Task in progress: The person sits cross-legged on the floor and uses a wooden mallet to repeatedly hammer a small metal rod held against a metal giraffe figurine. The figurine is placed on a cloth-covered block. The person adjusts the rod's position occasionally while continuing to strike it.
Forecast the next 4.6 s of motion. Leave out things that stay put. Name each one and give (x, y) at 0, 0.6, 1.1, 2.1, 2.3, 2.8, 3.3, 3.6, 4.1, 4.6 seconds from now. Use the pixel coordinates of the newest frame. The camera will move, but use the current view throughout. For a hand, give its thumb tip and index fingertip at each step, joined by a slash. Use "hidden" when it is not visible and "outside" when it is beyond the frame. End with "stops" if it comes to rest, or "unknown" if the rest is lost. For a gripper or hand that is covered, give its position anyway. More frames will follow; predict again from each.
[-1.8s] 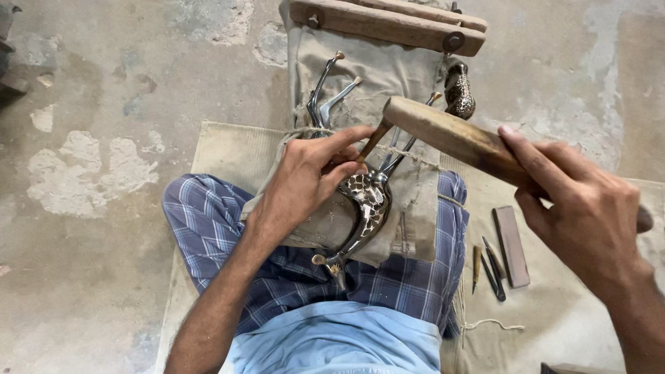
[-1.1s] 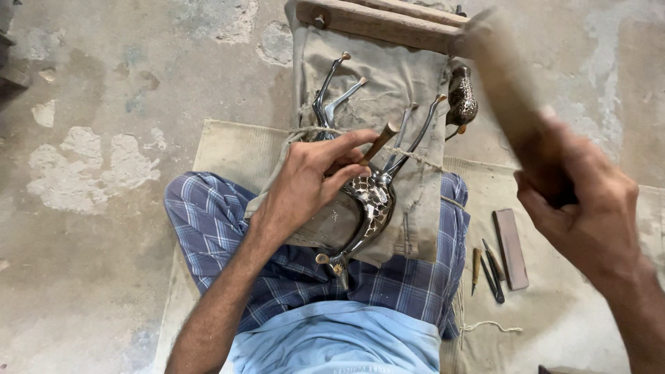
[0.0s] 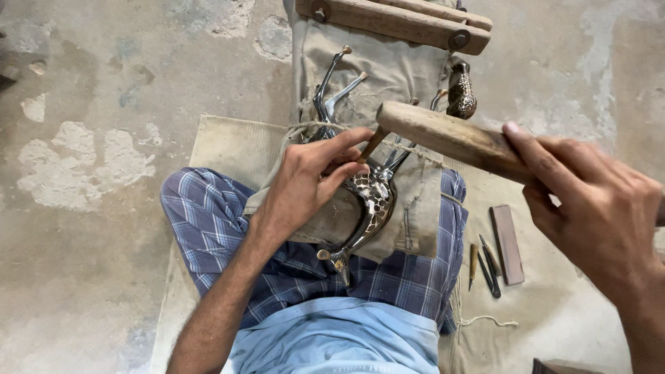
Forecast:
wooden mallet: (494, 152) (508, 142) (509, 146) (497, 141) (535, 112) (524, 130) (504, 134) (522, 124) (509, 130) (510, 144)
left hand: (361, 168)/(370, 127) (360, 171)/(370, 132) (360, 176)/(372, 136) (358, 174)/(370, 135) (356, 173)/(367, 136) (356, 175)/(367, 138) (354, 173)/(364, 138) stops
right hand: (528, 182)/(516, 142) (527, 175)/(540, 113) (538, 182)/(547, 122) (530, 185)/(528, 127) (529, 170)/(546, 117) (538, 165)/(557, 102) (534, 170)/(528, 113) (534, 170)/(533, 111) (540, 166)/(542, 96) (539, 179)/(542, 109)

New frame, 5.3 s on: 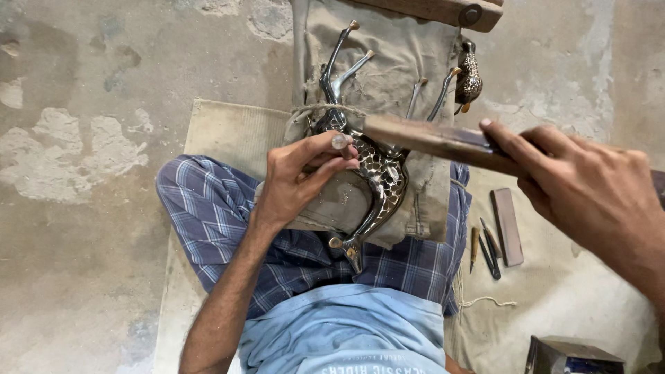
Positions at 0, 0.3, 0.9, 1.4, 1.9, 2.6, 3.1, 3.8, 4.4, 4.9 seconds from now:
wooden mallet: (486, 151) (489, 129) (488, 136) (460, 136) (473, 132) (480, 134) (476, 143) (616, 183) (522, 94) (499, 104)
small metal rod (punch): (342, 146) (340, 149) (339, 157) (342, 156) (344, 155) hidden hidden (363, 114) (403, 119) (401, 115)
left hand: (341, 164)/(346, 137) (342, 166)/(343, 138) (341, 165)/(340, 151) (340, 165)/(341, 149) (346, 167)/(346, 153) (341, 165)/(343, 154) (340, 169)/(342, 153) (366, 142)/(365, 103) (391, 152)/(404, 111) (391, 148)/(400, 106)
right hand: (522, 178)/(500, 136) (546, 162)/(516, 105) (529, 163)/(514, 97) (549, 154)/(506, 113) (545, 154)/(513, 101) (540, 154)/(524, 98) (559, 156)/(524, 110) (523, 206)/(556, 180) (507, 165)/(525, 117) (512, 153)/(526, 99)

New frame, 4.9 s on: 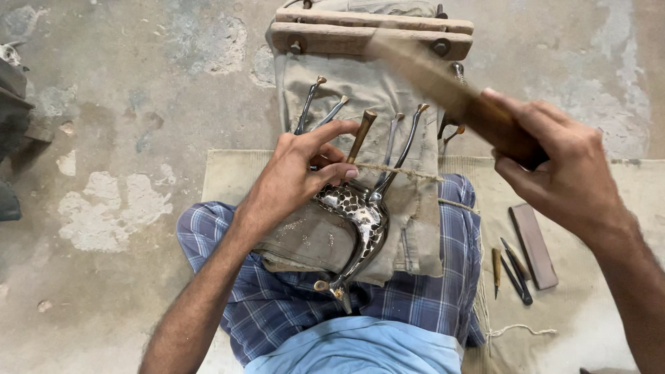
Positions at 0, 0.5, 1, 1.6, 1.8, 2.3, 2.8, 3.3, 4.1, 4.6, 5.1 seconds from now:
wooden mallet: (473, 109) (487, 91) (483, 107) (468, 140) (468, 146) (464, 147) (467, 154) (474, 165) (476, 148) (484, 151) (510, 109)
small metal rod (punch): (359, 137) (360, 136) (360, 133) (361, 142) (362, 144) (359, 141) (360, 143) (373, 140) stops
left hand: (353, 170)/(359, 128) (351, 169)/(360, 129) (346, 168)/(357, 126) (347, 170)/(361, 129) (346, 173)/(362, 131) (344, 169)/(359, 128) (344, 171)/(361, 131) (359, 169)/(375, 133) stops
right hand: (497, 158)/(499, 101) (501, 162)/(501, 99) (504, 174)/(494, 117) (505, 184)/(492, 127) (504, 187)/(492, 131) (499, 186)/(496, 130) (498, 192)/(498, 136) (499, 198)/(482, 147) (503, 186)/(502, 130) (509, 190)/(505, 135) (510, 182)/(516, 126)

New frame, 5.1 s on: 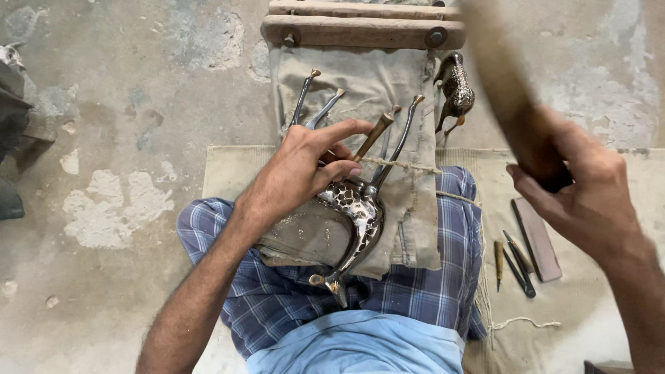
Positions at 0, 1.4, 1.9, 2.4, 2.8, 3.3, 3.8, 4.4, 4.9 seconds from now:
wooden mallet: (514, 104) (486, 123) (464, 175) (523, 165) (486, 165) (490, 142) (468, 153) (460, 159) (479, 155)
small metal rod (punch): (372, 138) (356, 160) (359, 165) (371, 170) (366, 153) (362, 146) stops
left hand: (357, 167)/(371, 129) (337, 184)/(357, 149) (339, 186)/(365, 155) (340, 184)/(371, 165) (341, 175)/(363, 145) (343, 174)/(361, 135) stops
right hand: (515, 180)/(520, 121) (476, 196)/(496, 153) (493, 189)/(503, 156) (489, 200)/(520, 164) (476, 204)/(493, 160) (487, 190)/(508, 143) (482, 193)/(493, 145) (480, 196)/(486, 147) (481, 197)/(492, 146)

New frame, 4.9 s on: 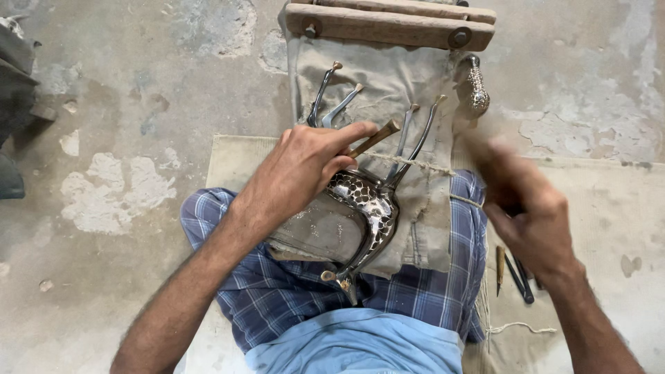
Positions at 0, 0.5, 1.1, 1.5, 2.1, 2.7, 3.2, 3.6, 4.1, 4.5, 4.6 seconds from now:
wooden mallet: (488, 156) (512, 139) (469, 174) (470, 176) (524, 153) (486, 176) (558, 180) (539, 110) (533, 112) (493, 149) (545, 111)
small metal rod (punch): (374, 139) (375, 142) (374, 151) (376, 154) (377, 157) (370, 148) stops
left hand: (349, 170)/(370, 130) (350, 170)/(373, 129) (348, 171)/(373, 148) (356, 178)/(383, 145) (355, 181)/(381, 148) (349, 167)/(373, 138) (348, 173)/(363, 133) stops
right hand: (488, 198)/(503, 148) (486, 201)/(501, 150) (476, 209)/(494, 162) (485, 216)/(490, 163) (510, 195)/(522, 160) (509, 210)/(513, 162) (456, 223)/(463, 188) (520, 175)/(553, 130) (523, 173)/(543, 124) (524, 181)/(521, 134) (517, 178)/(535, 134)

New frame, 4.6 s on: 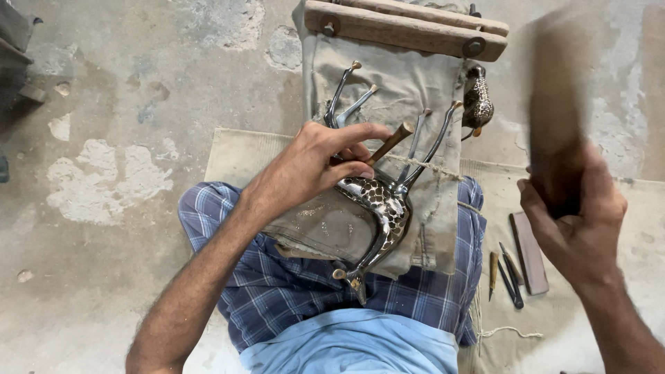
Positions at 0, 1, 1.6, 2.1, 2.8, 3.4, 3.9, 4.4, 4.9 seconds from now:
wooden mallet: (557, 125) (564, 121) (500, 160) (523, 138) (535, 137) (546, 131) (510, 155) (534, 144) (491, 184)
left hand: (369, 173)/(389, 135) (369, 172)/(392, 132) (369, 171)/(392, 134) (370, 171)/(393, 134) (368, 170)/(390, 132) (369, 170)/(392, 133) (367, 170)/(387, 128) (365, 171)/(385, 131) (365, 180)/(389, 148)
right hand: (524, 186)/(548, 146) (529, 181)/(555, 136) (536, 185)/(545, 143) (531, 183)/(537, 140) (530, 173)/(553, 133) (533, 179)/(559, 125) (539, 185)/(537, 145) (548, 182)/(556, 125) (520, 215)/(504, 175)

